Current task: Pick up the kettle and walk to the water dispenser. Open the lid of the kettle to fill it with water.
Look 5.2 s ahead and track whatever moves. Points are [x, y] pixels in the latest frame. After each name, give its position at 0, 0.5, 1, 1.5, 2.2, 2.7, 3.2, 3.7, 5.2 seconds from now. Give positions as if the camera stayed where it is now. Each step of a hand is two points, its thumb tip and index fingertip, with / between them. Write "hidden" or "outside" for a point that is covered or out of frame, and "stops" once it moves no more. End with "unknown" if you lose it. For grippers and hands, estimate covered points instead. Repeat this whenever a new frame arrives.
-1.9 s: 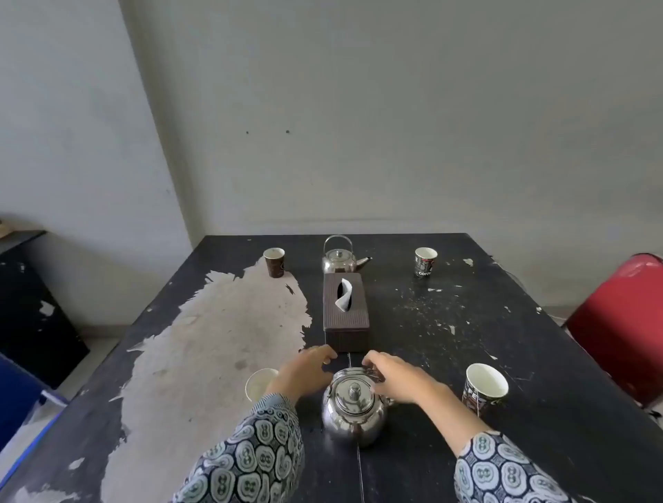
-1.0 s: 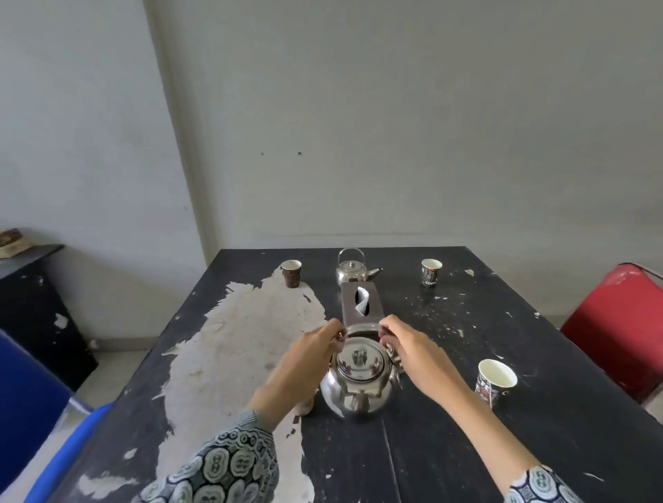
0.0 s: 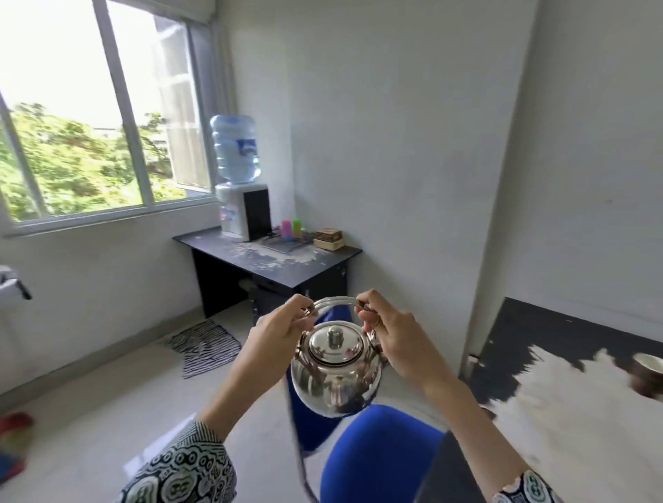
steel kettle: [336, 367] [218, 319] [181, 276] [165, 240] [190, 224] [210, 231] stops
round steel kettle lid: [336, 342] [217, 303] [182, 267] [168, 234] [193, 220] [212, 229] [216, 228] [216, 229] [218, 234]
left hand: [309, 321]/[319, 317] [197, 287]/[200, 286] [171, 257]/[173, 252] [161, 228]/[160, 223] [188, 214]/[188, 212] [204, 224]/[209, 222] [208, 231]/[213, 225] [208, 227]/[213, 222] [214, 233]/[219, 225]
right hand: [363, 316]/[354, 308] [233, 281]/[227, 279] [191, 251]/[191, 253] [174, 223]/[173, 224] [198, 213]/[197, 213] [216, 223]/[215, 223] [210, 223]/[213, 226] [213, 226]/[218, 225] [216, 230]/[219, 226]

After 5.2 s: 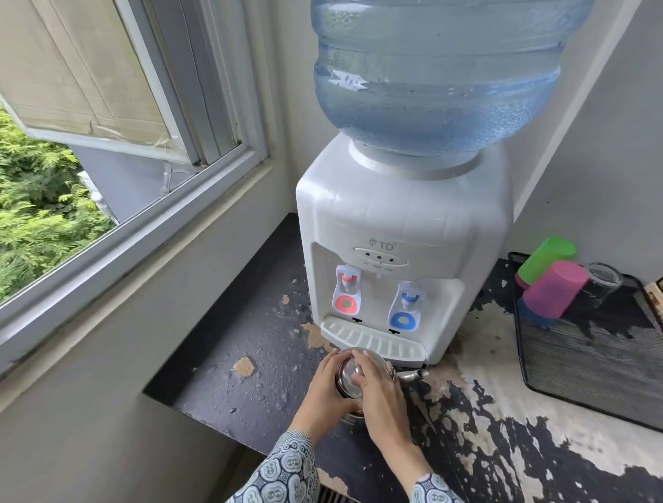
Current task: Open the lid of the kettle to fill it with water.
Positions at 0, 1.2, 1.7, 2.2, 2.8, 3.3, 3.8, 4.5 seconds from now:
steel kettle: [353, 389] [361, 392] [361, 390] [379, 362] [399, 347] [400, 347] [398, 349] [404, 347]
round steel kettle lid: [354, 375] [431, 425] stops
blue dispenser tap lever: [405, 314] [405, 314] [405, 314] [405, 314] [405, 314] [405, 314] [407, 317] [428, 311]
left hand: [364, 400]/[356, 349] [365, 405]/[351, 355] [359, 390]/[336, 349] [387, 394]/[352, 337] [423, 376]/[382, 309] [425, 371]/[393, 317] [430, 370]/[390, 317] [431, 373]/[390, 317]
right hand: [359, 377]/[353, 348] [429, 433]/[435, 428] [412, 381]/[407, 370] [434, 359]/[430, 352] [450, 355]/[449, 351] [413, 325]/[415, 315] [417, 323]/[435, 330] [444, 304]/[456, 315]

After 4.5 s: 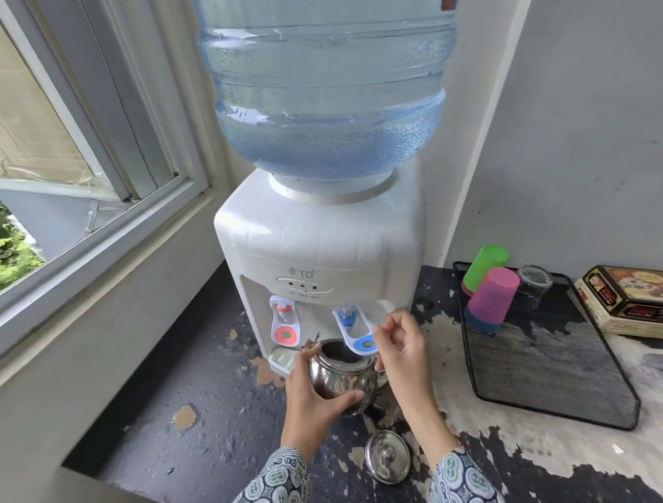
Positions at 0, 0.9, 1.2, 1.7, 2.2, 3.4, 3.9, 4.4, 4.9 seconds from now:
right hand: [375, 326]/[385, 337] [375, 327]/[383, 336] [375, 328]/[384, 337] [375, 328]/[384, 339] [373, 329]/[382, 340] [373, 330]/[382, 339] [373, 329]/[382, 340] [377, 331]/[382, 338] [369, 343]/[372, 356]

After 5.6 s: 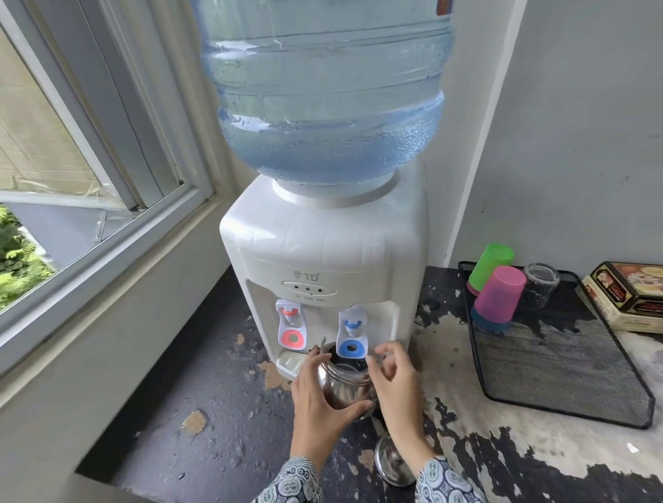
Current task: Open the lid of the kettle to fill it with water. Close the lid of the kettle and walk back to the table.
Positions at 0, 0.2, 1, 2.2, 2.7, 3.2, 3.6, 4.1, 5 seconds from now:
steel kettle: [346, 386] [351, 385] [311, 431] [311, 431] [305, 439] stops
round steel kettle lid: [394, 462] [394, 462] [394, 462] [374, 389] [298, 411] [302, 422] stops
left hand: [376, 408]/[337, 358] [377, 415]/[332, 361] [344, 478]/[296, 428] [335, 475]/[282, 409] [335, 474]/[282, 410] [331, 479]/[293, 414] [329, 478]/[290, 417] [307, 447]/[291, 413] [287, 404]/[284, 418]
right hand: [367, 358]/[374, 356] [372, 366]/[400, 354] [332, 427]/[346, 413] [381, 393]/[385, 380] [300, 415]/[303, 403] [299, 435]/[300, 405] [301, 445]/[298, 409] [292, 431]/[298, 415] [318, 415]/[312, 388]

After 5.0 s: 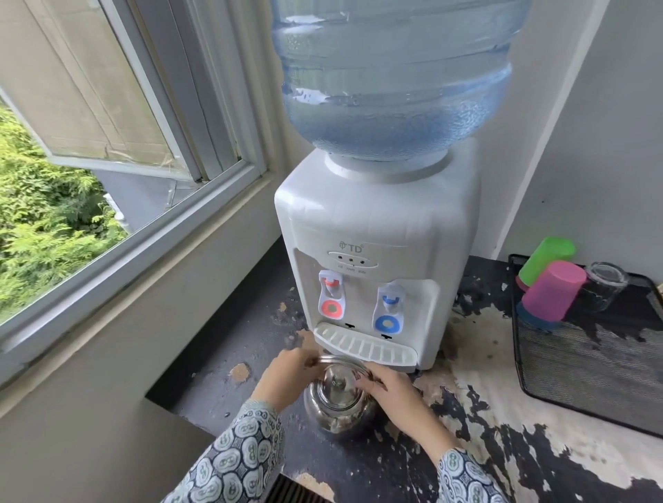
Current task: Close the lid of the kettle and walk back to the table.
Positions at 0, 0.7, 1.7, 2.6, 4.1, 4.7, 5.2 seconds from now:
steel kettle: [340, 398] outside hidden hidden hidden hidden hidden
round steel kettle lid: [340, 385] outside hidden hidden hidden hidden hidden
left hand: [323, 366]/[319, 377] outside unknown
right hand: [350, 379]/[347, 355] outside unknown

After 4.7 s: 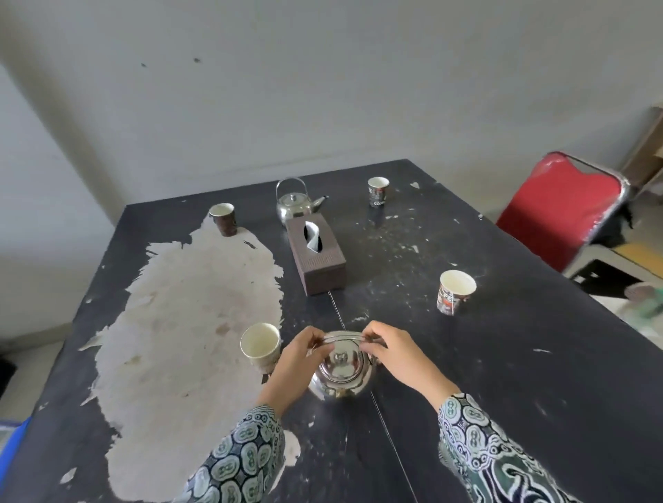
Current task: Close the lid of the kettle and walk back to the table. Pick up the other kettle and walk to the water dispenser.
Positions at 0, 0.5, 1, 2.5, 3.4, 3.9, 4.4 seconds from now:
steel kettle: [341, 368] [360, 329] [358, 322] hidden hidden [353, 318] [353, 318]
round steel kettle lid: [343, 360] [358, 319] [358, 309] hidden hidden [354, 315] [354, 315]
steel kettle: [295, 208] [295, 208] [295, 208] [295, 209] [244, 182] [194, 245] outside
left hand: [333, 343]/[329, 345] [344, 309]/[344, 307] [344, 298]/[346, 293] [269, 263]/[249, 250] [253, 194]/[204, 160] [224, 273]/[135, 209] outside
right hand: [359, 345]/[362, 346] [373, 302]/[374, 304] [386, 294]/[368, 293] [296, 181]/[295, 176] [232, 136]/[231, 135] [140, 159]/[141, 162] outside

